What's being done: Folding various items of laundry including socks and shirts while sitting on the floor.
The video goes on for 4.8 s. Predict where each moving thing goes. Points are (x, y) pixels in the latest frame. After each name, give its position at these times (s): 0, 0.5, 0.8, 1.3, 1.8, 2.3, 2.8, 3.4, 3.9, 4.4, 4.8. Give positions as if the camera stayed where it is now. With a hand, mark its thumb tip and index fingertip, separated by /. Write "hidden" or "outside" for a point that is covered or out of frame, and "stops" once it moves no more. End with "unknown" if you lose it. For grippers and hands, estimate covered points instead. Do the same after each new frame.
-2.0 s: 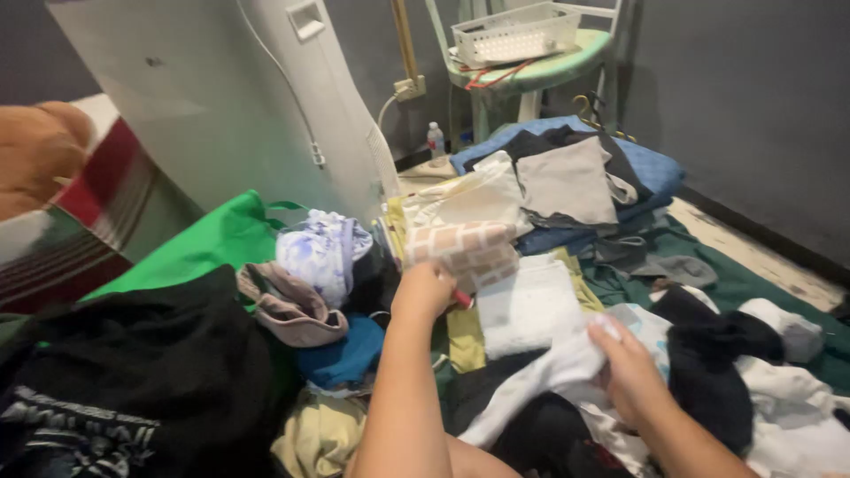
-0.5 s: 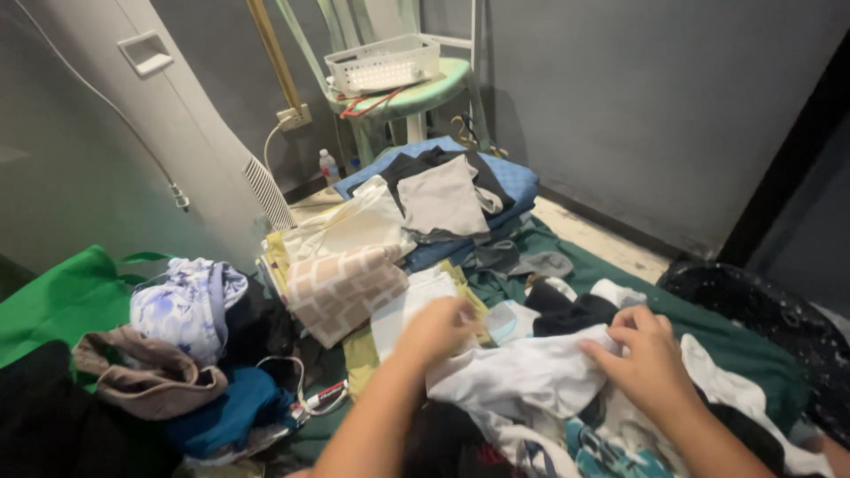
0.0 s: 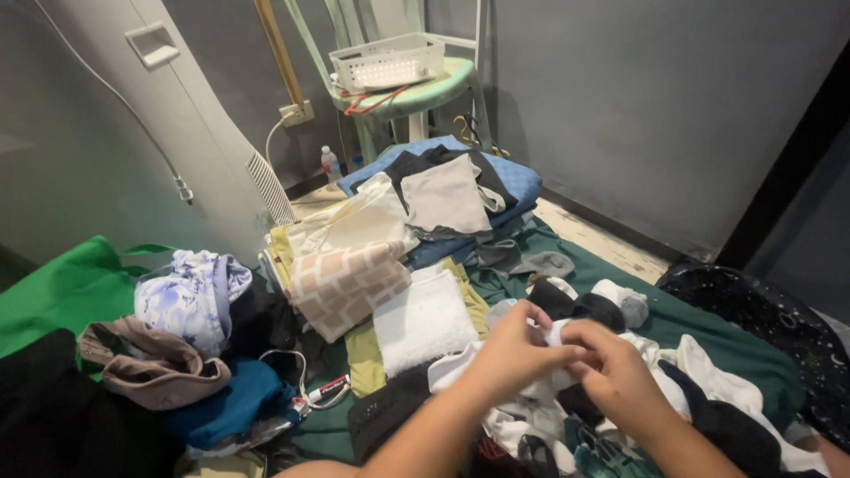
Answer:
long white sock: (555, 340) (542, 316) (536, 331) (524, 333) (525, 331) (533, 345) (512, 303) (466, 326) (502, 358) (464, 271) (450, 274)
left hand: (571, 354)/(548, 336) (526, 320)/(514, 307) (520, 326)/(514, 303) (515, 330)/(509, 308) (511, 327)/(506, 311) (522, 310)/(520, 308) (465, 279)/(468, 272) (358, 242)/(369, 250) (461, 283)/(431, 244) (440, 259)/(432, 243) (497, 306)/(508, 289)
right hand: (576, 368)/(556, 344) (565, 322)/(553, 299) (538, 349)/(552, 340) (527, 363)/(528, 325) (525, 356)/(529, 326) (540, 353)/(524, 331) (559, 323)/(543, 315) (561, 322)/(548, 337) (563, 297)/(549, 273) (572, 326)/(548, 301) outside

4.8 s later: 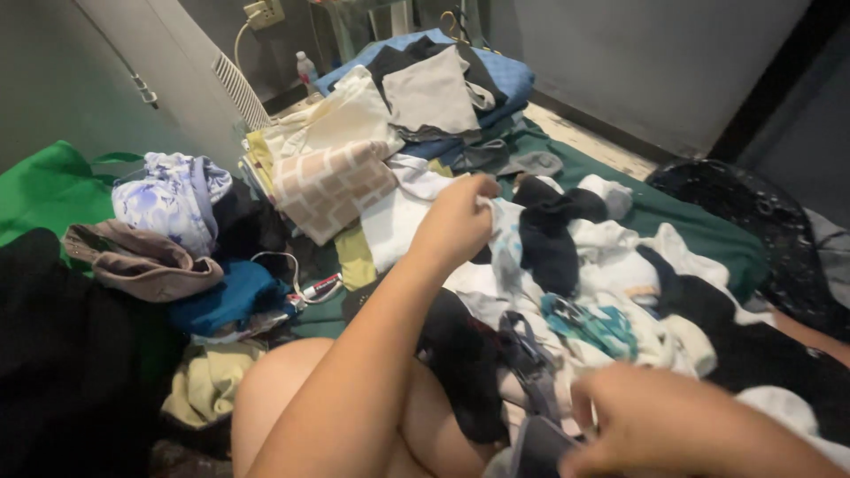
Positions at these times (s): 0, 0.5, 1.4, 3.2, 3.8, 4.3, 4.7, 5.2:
gray-purple bra: (538, 445) (712, 174) (588, 237) (144, 231) (158, 255) stops
left hand: (482, 207)/(495, 190) (620, 254)/(604, 220) (566, 202)/(565, 200) (254, 155)/(242, 150) (303, 164)/(296, 168) (394, 189)/(394, 183) (512, 242)/(492, 260) (620, 219)/(618, 179)
right hand: (573, 468)/(595, 434) (768, 149)/(740, 145) (650, 238)/(625, 234) (179, 218)/(201, 196) (240, 268)/(267, 233) (493, 274)/(490, 246) outside (707, 269)/(716, 239)

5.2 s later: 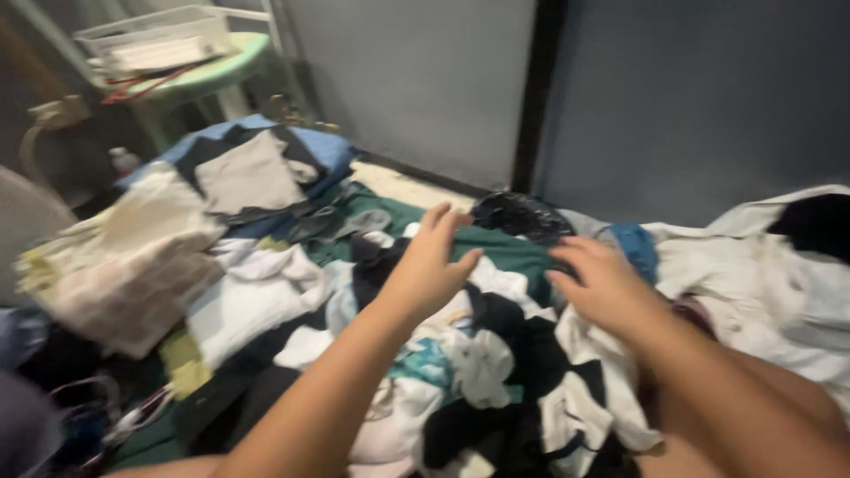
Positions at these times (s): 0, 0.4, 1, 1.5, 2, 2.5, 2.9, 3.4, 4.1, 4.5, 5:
short white sock: (452, 313) (442, 307) (403, 256) (385, 287) (404, 270) (383, 283) (335, 291) (322, 260) stops
cream sock with logo: (481, 365) (481, 365) (481, 365) (481, 365) (481, 365) (481, 365) (462, 378) (465, 278) (416, 289) (409, 303) (404, 305)
left hand: (474, 261)/(465, 228) (434, 330)/(420, 299) (380, 257)/(374, 238) (347, 267)/(340, 253) (367, 283)/(372, 266) (380, 280)/(379, 269) (332, 305)/(334, 288) (435, 328)/(435, 289) (388, 284)/(389, 287) (374, 304)/(373, 284) (381, 316)/(367, 298)
right hand: (551, 282)/(551, 256) (460, 316)/(464, 302) (447, 269)/(446, 251) (433, 301)/(429, 296) (462, 268)/(457, 266) (417, 292)/(414, 290) (429, 357)/(416, 340) (478, 225)/(445, 232) (445, 299)/(456, 294) (438, 297)/(423, 274) (403, 325)/(412, 299)

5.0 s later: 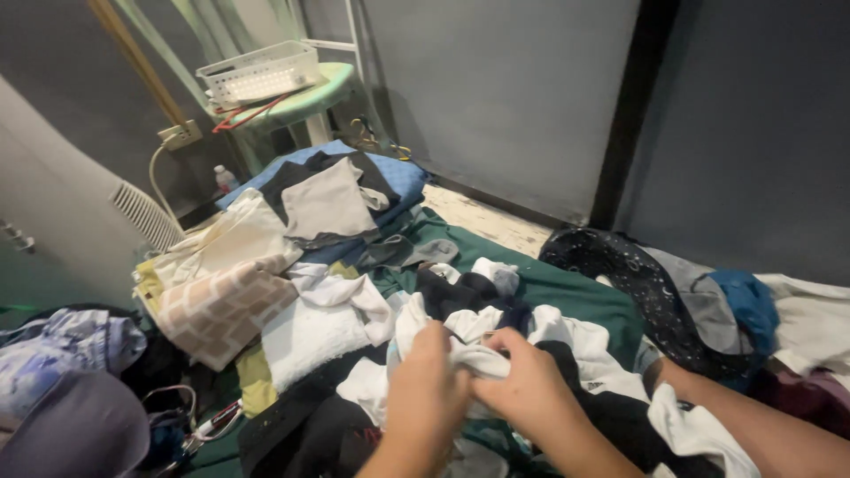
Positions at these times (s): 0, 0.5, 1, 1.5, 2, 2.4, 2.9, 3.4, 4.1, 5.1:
cream sock with logo: (478, 360) (486, 364) (450, 406) (484, 358) (467, 327) (475, 319) (510, 361) (460, 343) (406, 353) (447, 355)
left hand: (452, 369)/(439, 348) (481, 358)/(464, 322) (455, 318)/(458, 318) (471, 321)/(489, 314) (406, 295)/(392, 284) (357, 274)/(375, 277) (518, 374)/(503, 319) (430, 301)/(449, 285) (350, 266)/(363, 256) (507, 358)/(498, 363)
right hand: (475, 380)/(485, 352) (509, 372)/(485, 346) (467, 429)/(447, 400) (522, 379)/(494, 352) (572, 322)/(555, 312) (608, 284)/(598, 283) (536, 313)/(514, 297) (521, 335)/(514, 341) (490, 384)/(476, 372) (531, 347)/(530, 337)

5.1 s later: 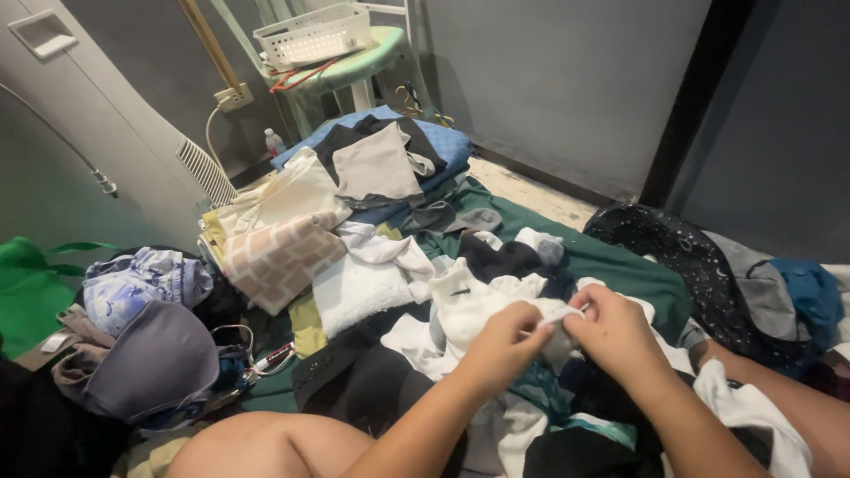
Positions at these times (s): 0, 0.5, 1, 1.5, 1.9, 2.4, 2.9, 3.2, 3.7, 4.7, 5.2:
cream sock with logo: (498, 312) (508, 325) (515, 279) (460, 280) (398, 280) (398, 280) (398, 280) (398, 280) (398, 280) (493, 334) (507, 342)
white sock with black swoosh: hidden hidden hidden hidden hidden hidden hidden hidden hidden (536, 336) (526, 221)
navy rolled socks: (558, 285) (558, 285) (569, 271) (580, 257) (572, 255) (578, 248) stops
black sock: hidden hidden hidden (499, 300) (457, 309) (495, 323) (458, 366) (467, 351) (447, 380) (465, 357) hidden
left hand: (547, 328)/(538, 333) (470, 302)/(440, 262) (419, 251)/(411, 238) (435, 295)/(443, 287) (436, 328)/(436, 325) (475, 295)/(494, 290) (461, 295)/(480, 292) (463, 292)/(478, 287) (473, 321)/(499, 317) (442, 302)/(455, 274) (494, 330)/(515, 298)
right hand: (571, 320)/(571, 311) (556, 327)/(564, 328) (573, 279)/(593, 291) (578, 281)/(578, 267) (572, 293)/(576, 271) (557, 356)/(556, 294) (482, 405)/(484, 391) (516, 373)/(497, 356) (535, 444)/(532, 416) (554, 321)/(554, 313) (588, 227)/(586, 235)

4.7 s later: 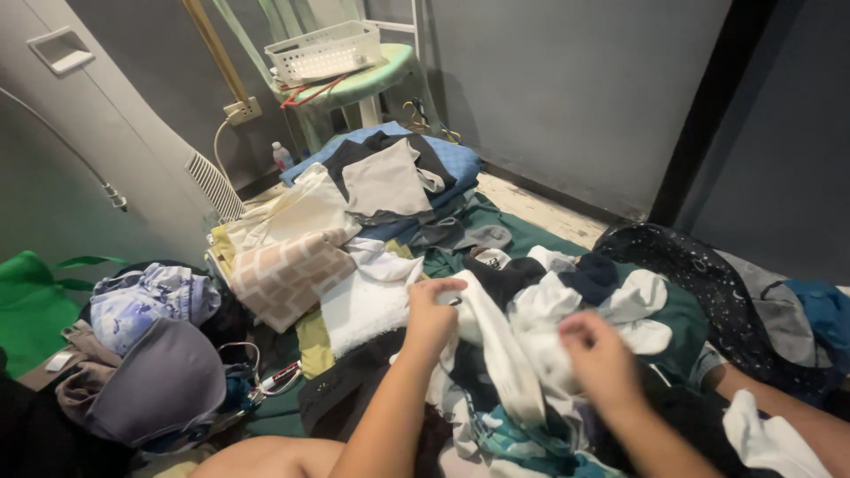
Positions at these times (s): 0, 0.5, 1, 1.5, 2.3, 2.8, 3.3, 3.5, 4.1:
cream sock with logo: (502, 352) (516, 361) (513, 354) (511, 348) (533, 331) (566, 331) (567, 367) (567, 368) (559, 370)
white sock with black swoosh: (547, 356) (546, 244) (558, 356) (558, 299) (581, 297) (581, 297) (581, 297) (581, 297) (531, 280)
left hand: (449, 318)/(462, 289) (502, 347)/(523, 314) (508, 329)/(513, 306) (478, 292)/(457, 290) (486, 305)/(508, 260) (471, 293)/(474, 216) (538, 397)/(538, 352) (546, 407)/(529, 364) (479, 281)/(473, 287)
right hand: (564, 339)/(563, 331) (603, 247)/(602, 255) (552, 330)/(546, 313) (595, 308)/(613, 297) (611, 370)/(585, 319) (598, 354)/(587, 348) (607, 360)/(607, 348) (619, 359)/(639, 345) (544, 252)/(540, 244)

